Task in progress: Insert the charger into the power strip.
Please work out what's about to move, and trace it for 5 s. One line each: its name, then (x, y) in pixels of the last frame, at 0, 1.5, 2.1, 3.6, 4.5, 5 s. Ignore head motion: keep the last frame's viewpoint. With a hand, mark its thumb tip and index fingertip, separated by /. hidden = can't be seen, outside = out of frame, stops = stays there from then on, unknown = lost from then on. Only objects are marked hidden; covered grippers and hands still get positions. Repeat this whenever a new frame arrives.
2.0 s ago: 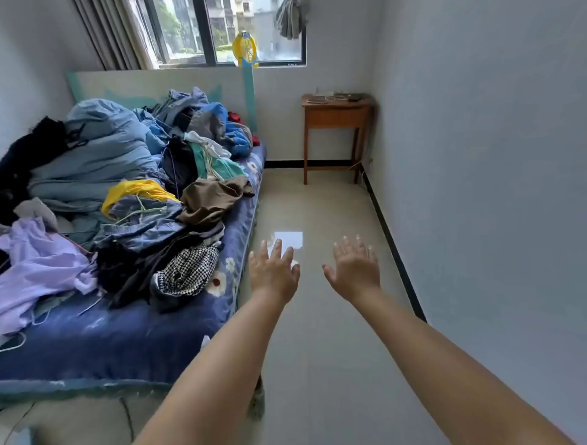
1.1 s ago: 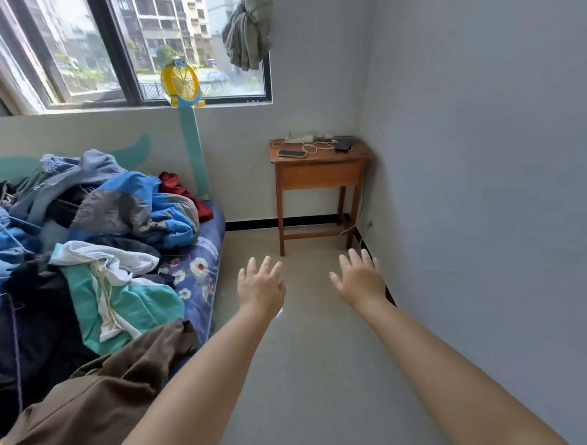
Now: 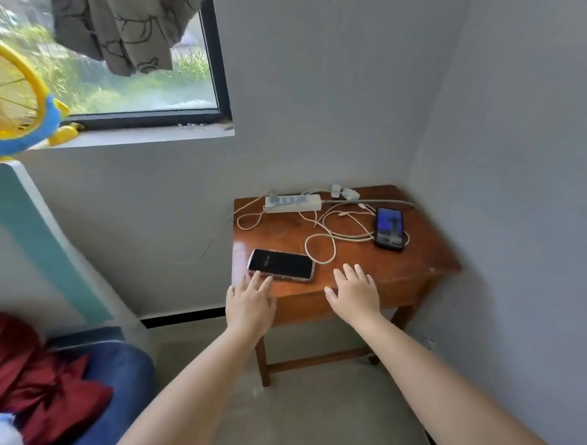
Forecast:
small white charger plug: (336, 191) (336, 191) (325, 184) (287, 197) (286, 190) (297, 192)
long white charging cable: (320, 243) (320, 243) (328, 242) (323, 232) (326, 238) (322, 230)
left hand: (274, 289)/(270, 269) (274, 234)/(267, 236) (275, 230)/(266, 236) (267, 217)/(265, 237) (270, 216)/(265, 233) (271, 210)/(264, 225)
right hand: (327, 285)/(335, 266) (306, 207)/(304, 209) (323, 184)/(327, 179) (302, 198)/(284, 201) (296, 197)/(285, 195) (300, 178)/(295, 177)

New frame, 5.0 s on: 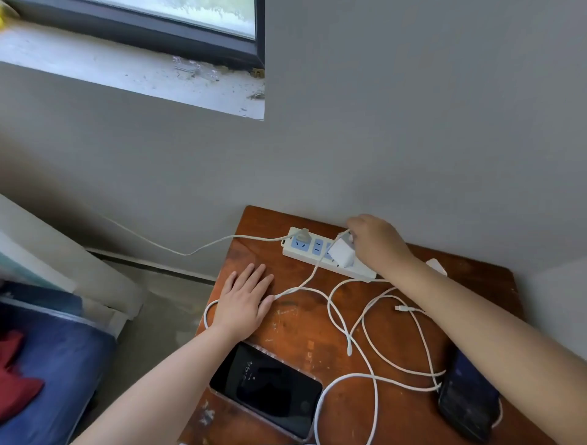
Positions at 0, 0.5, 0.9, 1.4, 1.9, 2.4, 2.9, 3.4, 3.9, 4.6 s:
small white charger plug: (341, 252) (311, 297) (320, 279) (326, 264) (332, 249) (321, 235) (327, 231) (329, 236) (315, 239) (320, 236)
long white charging cable: (355, 347) (357, 349) (356, 349) (355, 348) (346, 341) (341, 341) (343, 341) (342, 337) (342, 334) (339, 331)
left hand: (278, 289)/(270, 276) (278, 296)/(270, 271) (278, 292)/(270, 272) (276, 293)/(271, 270) (278, 290)/(270, 283) (273, 286)/(267, 291) (272, 285)/(268, 289) (274, 280)/(265, 285) (272, 279)/(263, 295) (273, 277)/(264, 293)
right hand: (358, 232)/(350, 222) (325, 300)/(310, 281) (320, 278)/(312, 271) (320, 286)/(317, 279) (329, 256)/(325, 232) (320, 239)/(323, 223) (330, 233)/(334, 219) (335, 242)/(338, 226) (314, 243)/(319, 226) (316, 234)/(330, 227)

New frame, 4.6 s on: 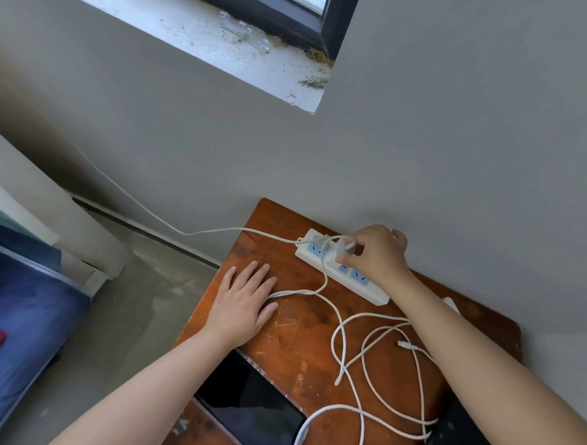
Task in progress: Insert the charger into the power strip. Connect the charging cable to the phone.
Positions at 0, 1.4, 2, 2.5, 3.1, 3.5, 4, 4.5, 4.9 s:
smartphone in clear case: (249, 404) (249, 404) (249, 404) (249, 404) (249, 404) (249, 404) (256, 406) (240, 386) (226, 374)
smartphone in black case: (456, 428) (456, 428) (456, 428) (470, 432) outside outside stops
long white charging cable: (346, 369) (345, 403) outside (396, 433) (396, 433) outside (349, 382) (325, 371) (332, 370)
left hand: (279, 286)/(263, 297) (265, 370)/(254, 340) (331, 419)/(283, 373) (316, 379)/(335, 361) (363, 387)/(368, 338) (363, 420)/(356, 339) (243, 424)/(239, 363) (223, 403)/(218, 347) (251, 438)/(287, 370)
right hand: (335, 249)/(351, 244) (332, 394)/(328, 378) (356, 433)/(348, 409) (424, 420)/(475, 413) outside (463, 389)/(454, 382) (323, 430)/(323, 416) (298, 374)/(295, 370) (323, 412)/(317, 403)

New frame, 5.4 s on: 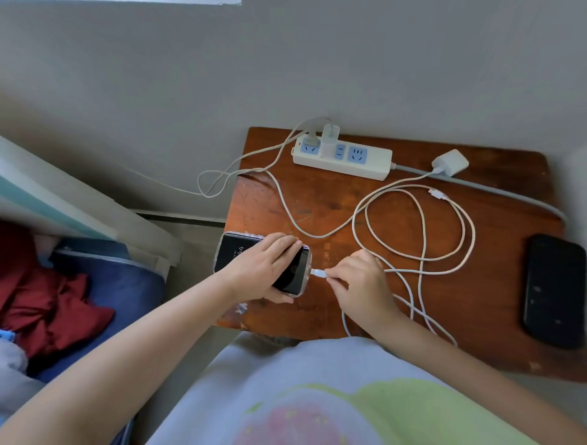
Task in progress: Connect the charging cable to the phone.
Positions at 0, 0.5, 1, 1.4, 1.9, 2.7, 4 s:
smartphone in clear case: (262, 264) (264, 265) (271, 265) (272, 272) (268, 252) stops
left hand: (293, 300)/(288, 243) (303, 293)/(292, 244) (308, 296)/(304, 243) (295, 317)/(301, 258) (279, 289)/(315, 252) (251, 294)/(288, 279) (260, 311)/(233, 257)
right hand: (329, 286)/(327, 280) (331, 281)/(329, 276) (332, 279)/(329, 279) (331, 287)/(330, 290) (338, 279)/(338, 263) (314, 282)/(327, 255) (311, 288)/(328, 258)

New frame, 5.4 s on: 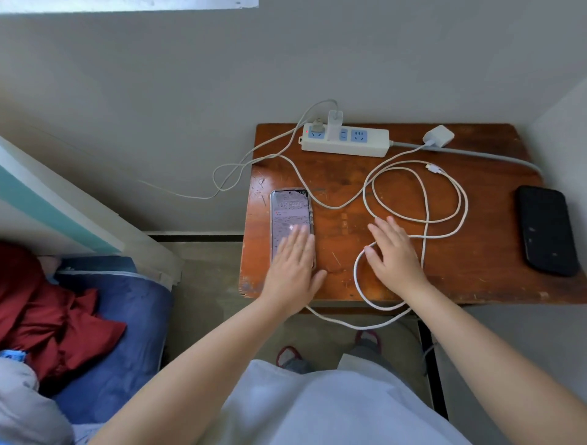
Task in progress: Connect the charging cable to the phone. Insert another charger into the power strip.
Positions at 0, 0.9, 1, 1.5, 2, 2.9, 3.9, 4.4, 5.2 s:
smartphone in black case: (547, 229) (545, 226) (544, 224) (414, 213) (365, 236) stops
wide white charger plug: (438, 137) (438, 137) (438, 137) (438, 137) (438, 137) (420, 129) (360, 118) (361, 122) hidden
coiled white charging cable: (416, 199) (416, 199) (416, 199) (416, 199) (416, 199) (407, 212) (420, 189) stops
left hand: (326, 262)/(310, 223) (405, 250)/(357, 235) (407, 253)/(357, 232) (371, 243)/(350, 216) (321, 230)/(297, 217) (341, 177)/(327, 155) (336, 174)/(321, 154) stops
right hand: (365, 241)/(368, 225) (516, 227)/(546, 228) (516, 225)/(548, 221) (398, 232)/(405, 196) (341, 241)/(365, 215) (408, 132)/(423, 126) (369, 109)/(345, 114) (370, 111)/(344, 114) (383, 133)/(358, 123)

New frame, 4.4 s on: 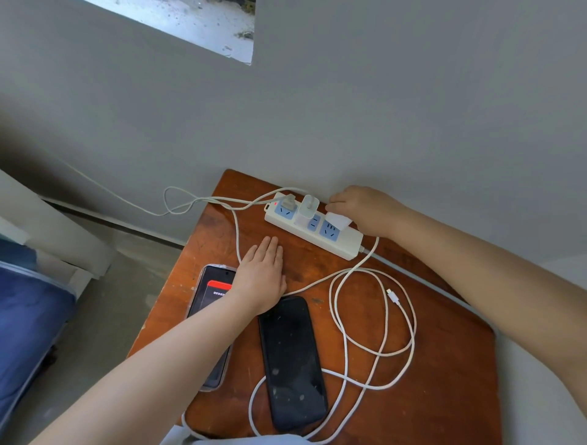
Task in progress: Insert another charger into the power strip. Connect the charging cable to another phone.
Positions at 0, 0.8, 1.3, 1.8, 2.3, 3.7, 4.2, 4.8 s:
smartphone in black case: (293, 362) (293, 362) (293, 362) (293, 362) (293, 362) (297, 361) (290, 331) (293, 325)
wide white charger plug: (338, 220) hidden hidden hidden (336, 217) (350, 232) stops
coiled white charging cable: (373, 317) (372, 319) (371, 317) (371, 318) (372, 317) (366, 324) (374, 333) (380, 335)
left hand: (289, 267)/(282, 235) (293, 266)/(279, 236) (295, 266)/(281, 236) (294, 266)/(280, 235) (294, 267)/(281, 238) (283, 364)/(332, 344) (260, 365)/(295, 302) (276, 365)/(297, 296)
right hand: (351, 213)/(323, 202) (358, 240)/(335, 218) (336, 228)/(313, 214) (337, 232)/(311, 215) (342, 215)/(343, 229) (417, 329)/(410, 320) (364, 336)/(356, 327) (362, 355)/(357, 342)

